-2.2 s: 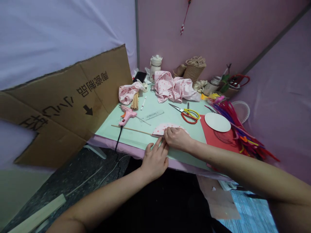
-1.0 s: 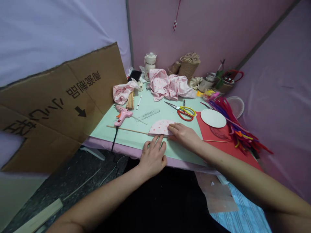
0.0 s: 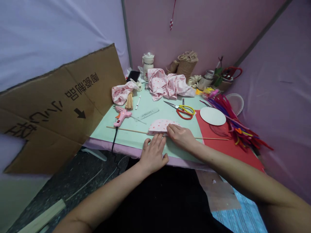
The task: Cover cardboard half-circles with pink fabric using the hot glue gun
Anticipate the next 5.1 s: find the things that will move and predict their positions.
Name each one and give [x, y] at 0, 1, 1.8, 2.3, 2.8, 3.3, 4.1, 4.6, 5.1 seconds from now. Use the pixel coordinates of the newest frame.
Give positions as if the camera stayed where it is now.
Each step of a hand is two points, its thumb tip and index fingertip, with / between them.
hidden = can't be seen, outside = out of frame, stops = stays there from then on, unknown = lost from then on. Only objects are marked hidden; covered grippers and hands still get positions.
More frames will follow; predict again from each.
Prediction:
left hand: [165, 152]/[165, 137] [167, 150]/[167, 135] [180, 152]/[178, 140] [182, 153]/[177, 140] [181, 153]/[178, 141] [169, 145]/[170, 138] stops
right hand: [171, 131]/[168, 129] [175, 131]/[173, 130] [179, 134]/[176, 128] [181, 131]/[179, 130] [178, 134]/[175, 126] [170, 134]/[170, 124] [172, 128]/[171, 126] [172, 127]/[170, 125] [172, 126]/[172, 124]

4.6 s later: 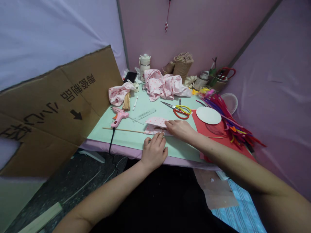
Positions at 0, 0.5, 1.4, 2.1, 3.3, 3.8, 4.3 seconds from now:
pink fabric-covered half-circle: [159, 122] [160, 122] [160, 124] [166, 118] [196, 98] [187, 106] [187, 106]
pink hot glue gun: [120, 116] [120, 116] [120, 116] [120, 116] [120, 116] [120, 114] [114, 107]
left hand: [166, 146]/[166, 139] [166, 146]/[166, 139] [157, 137]/[160, 136] [162, 129]/[162, 128] [141, 124]/[142, 123] [123, 120]/[116, 117] [115, 110]/[115, 112]
right hand: [169, 127]/[167, 125] [169, 126]/[169, 124] [165, 136]/[160, 111] [168, 125]/[166, 110] [188, 106]/[193, 93] [168, 142]/[167, 121] [164, 139]/[165, 122]

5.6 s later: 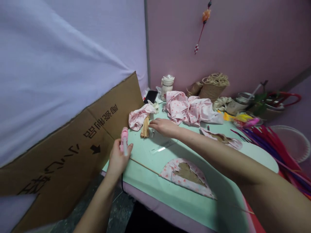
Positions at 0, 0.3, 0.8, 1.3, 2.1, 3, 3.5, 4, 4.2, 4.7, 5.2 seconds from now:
pink hot glue gun: [124, 138] [133, 136] [134, 136] [142, 137] stops
bundle of wooden skewers: [145, 127] [145, 127] [155, 116] [170, 113] [235, 124] [196, 128] [194, 124] [197, 122] [195, 121] [198, 120] [198, 125]
crumpled pink fabric piece: [140, 116] [140, 116] [140, 114] [157, 105] hidden [180, 102] stops
yellow tie band: hidden hidden hidden hidden [232, 113] [199, 119] [197, 117] [198, 118] [197, 117] [197, 118] [204, 116]
left hand: [130, 143]/[124, 142] [132, 143]/[129, 140] [134, 142]/[130, 140] [159, 103]/[159, 108] unknown
right hand: [154, 129]/[148, 128] [149, 116]/[149, 117] [143, 114]/[149, 112] [162, 105]/[165, 106] [230, 117]/[229, 114] [207, 120]/[204, 123] [208, 121]/[207, 127] [207, 119]/[207, 125] [209, 119]/[208, 122] [204, 121]/[203, 124] [221, 118]/[219, 121]

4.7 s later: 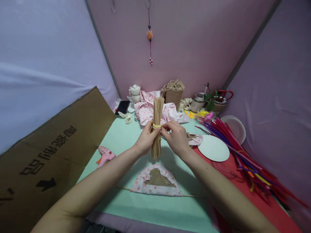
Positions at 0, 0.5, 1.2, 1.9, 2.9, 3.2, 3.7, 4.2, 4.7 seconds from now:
bundle of wooden skewers: [157, 128] [159, 132] [155, 128] [158, 125] [158, 127] [160, 130] [162, 131] [162, 124] [165, 133]
yellow tie band: [156, 126] [162, 123] [155, 127] [157, 127] [158, 125] [161, 124] [163, 125] [162, 125] [168, 126]
left hand: [162, 127]/[159, 124] [159, 122]/[158, 125] [162, 128]/[158, 124] [162, 131]/[160, 125] [165, 127]/[159, 124] [165, 124]/[162, 124] [170, 126]/[166, 124] [167, 127]/[162, 122] [170, 125]/[167, 126]
right hand: [163, 127]/[162, 131] [174, 123]/[174, 126] [164, 128]/[161, 130] [165, 127]/[163, 130] [166, 127]/[164, 129] [171, 125]/[170, 127] [173, 126]/[171, 127] [169, 127]/[168, 129] [176, 123]/[176, 124]

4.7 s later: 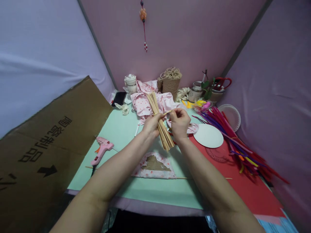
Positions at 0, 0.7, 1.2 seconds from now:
bundle of wooden skewers: [160, 122] [159, 114] [159, 112]
left hand: [165, 114]/[162, 115] [162, 120]/[160, 115] [162, 121]/[161, 115]
right hand: [171, 111]/[171, 113] [165, 117]/[163, 119] [169, 115]/[169, 117]

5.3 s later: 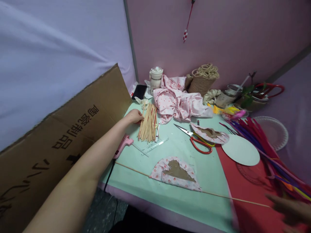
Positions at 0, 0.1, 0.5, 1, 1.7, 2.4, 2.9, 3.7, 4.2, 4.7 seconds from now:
pink hot glue gun: [125, 142] [125, 142] [125, 142] [125, 142] [125, 142] [125, 142] [125, 143] [131, 152] [137, 162] [154, 163]
a few wooden skewers: hidden hidden [165, 133] [171, 136] [170, 134] [178, 135] [181, 167] [181, 165] [201, 137] [182, 134]
left hand: [144, 120]/[143, 120] [144, 118]/[142, 118] [169, 128]/[166, 127] [175, 129]/[170, 128] [175, 130]/[170, 129] [152, 141]/[150, 136] [127, 150]/[121, 144] unknown

